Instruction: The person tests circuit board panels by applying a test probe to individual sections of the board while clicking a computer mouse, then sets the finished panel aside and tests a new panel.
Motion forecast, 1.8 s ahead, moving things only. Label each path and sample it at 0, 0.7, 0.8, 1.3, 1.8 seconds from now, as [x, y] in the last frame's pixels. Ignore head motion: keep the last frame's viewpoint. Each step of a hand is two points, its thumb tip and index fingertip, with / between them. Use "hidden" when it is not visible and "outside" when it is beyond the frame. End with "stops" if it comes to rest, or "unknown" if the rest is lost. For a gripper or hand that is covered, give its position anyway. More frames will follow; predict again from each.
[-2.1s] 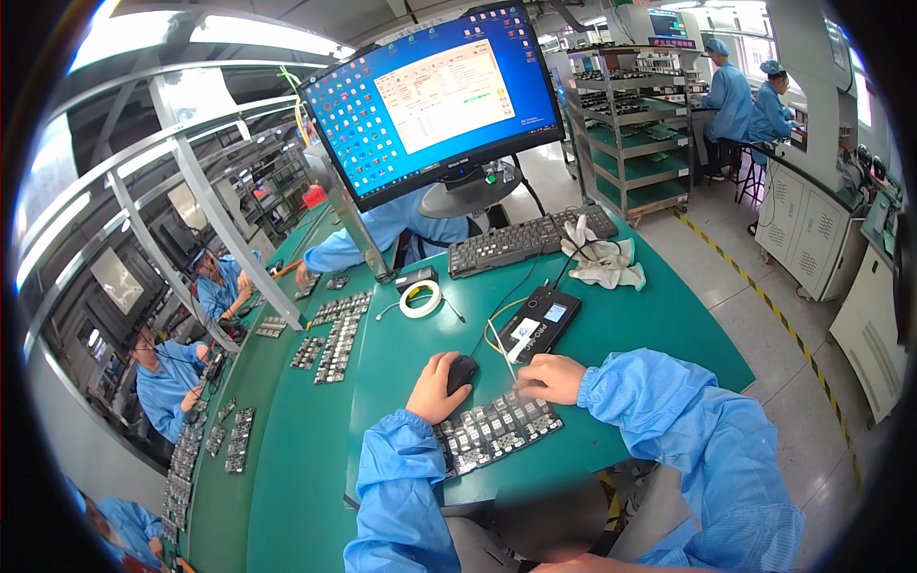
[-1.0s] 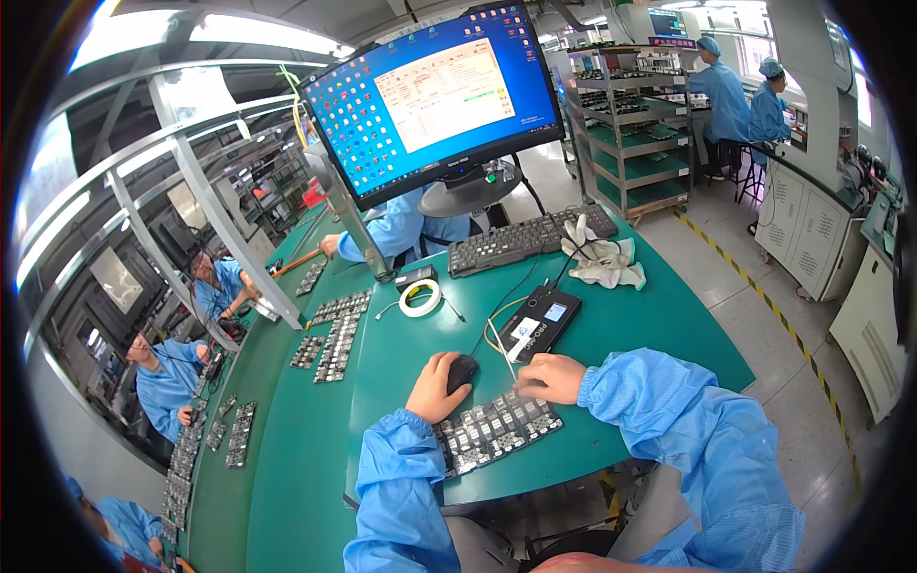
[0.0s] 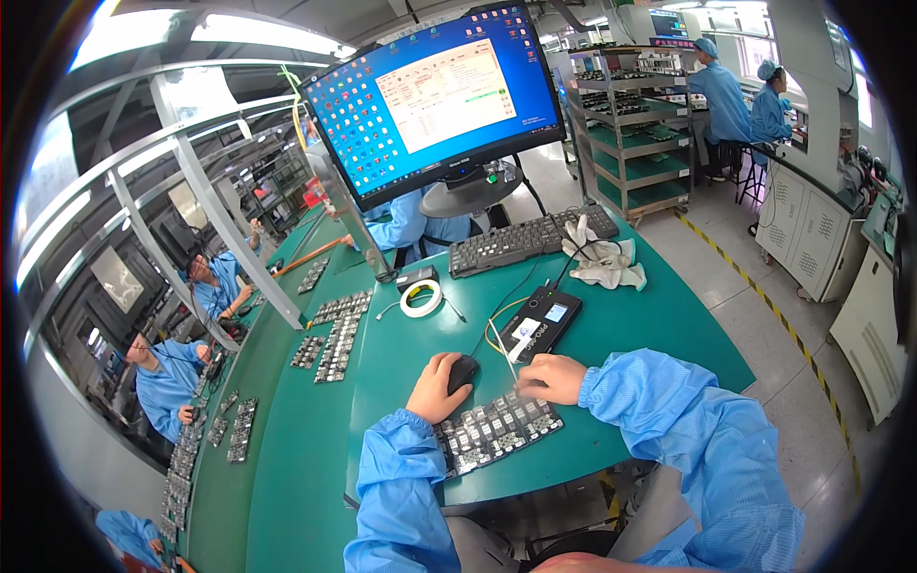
test probe with white cable: [517, 384] [530, 375] [532, 374] [503, 393] [501, 395]
right hand: [523, 396]/[526, 389] [533, 386]/[538, 382] [531, 383]/[536, 378] [504, 400]/[510, 394] [503, 403]/[510, 396]

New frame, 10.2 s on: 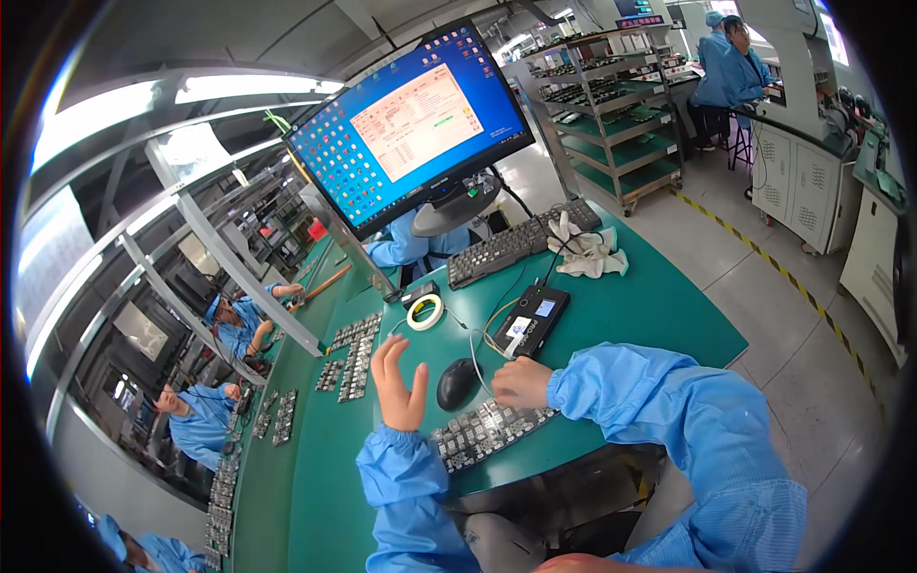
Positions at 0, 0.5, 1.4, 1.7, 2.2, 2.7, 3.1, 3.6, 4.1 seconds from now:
left hand: [420, 367]/[403, 344] outside/[148, 531] [210, 529]/[200, 537] outside [268, 547]/outside outside outside/[634, 556] [504, 474]/[506, 457] [455, 376]/[437, 352]

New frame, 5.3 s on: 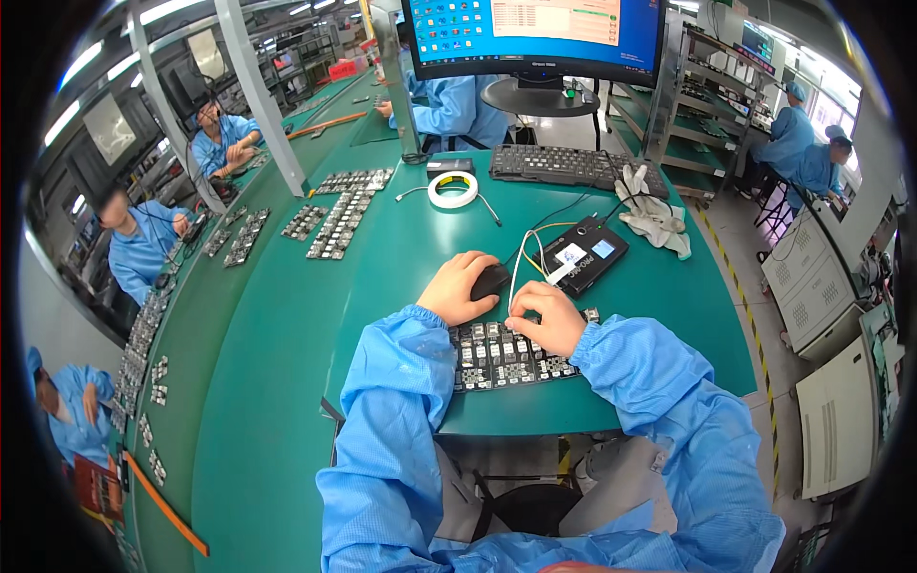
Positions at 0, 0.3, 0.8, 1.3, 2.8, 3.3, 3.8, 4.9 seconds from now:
test probe with white cable: [510, 318] [505, 320] [500, 322] [494, 318] [492, 319] [492, 320] hidden [493, 319]

